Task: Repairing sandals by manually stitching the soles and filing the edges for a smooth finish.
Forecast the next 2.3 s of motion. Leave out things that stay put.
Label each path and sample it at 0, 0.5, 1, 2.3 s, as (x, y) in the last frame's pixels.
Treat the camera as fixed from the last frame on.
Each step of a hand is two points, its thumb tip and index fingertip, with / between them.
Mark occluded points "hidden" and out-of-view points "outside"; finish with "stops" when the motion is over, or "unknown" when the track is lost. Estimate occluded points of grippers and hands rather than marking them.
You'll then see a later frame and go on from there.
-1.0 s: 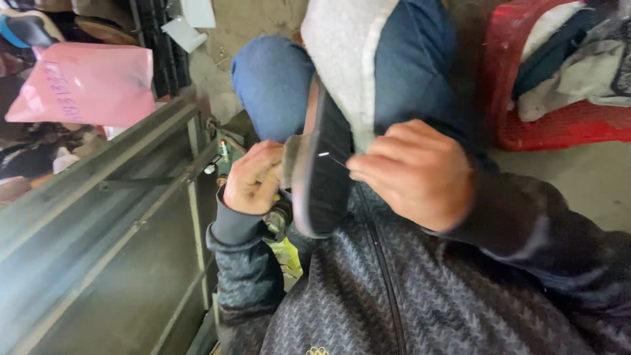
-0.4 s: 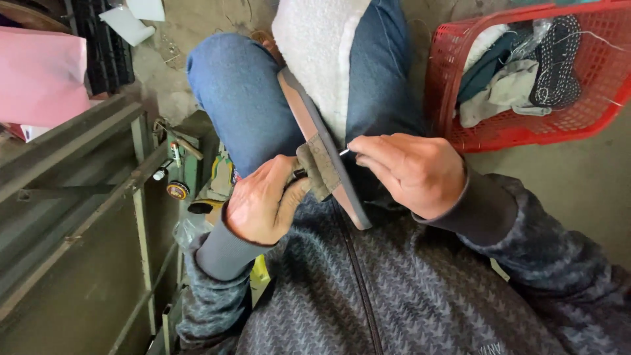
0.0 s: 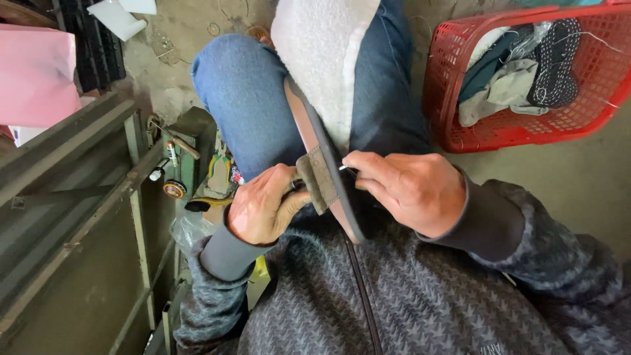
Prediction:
brown sandal with black sole: (323, 166) (316, 165) (315, 177) (314, 182)
metal stitching awl: (298, 183) (280, 188) (273, 188) (228, 198)
left hand: (307, 198)/(298, 181) (303, 195)/(269, 195) (305, 194)/(258, 194) (239, 206)/(228, 193)
right hand: (360, 182)/(351, 161) (352, 179)/(323, 160) (312, 151)/(290, 153) (256, 153)/(267, 153)

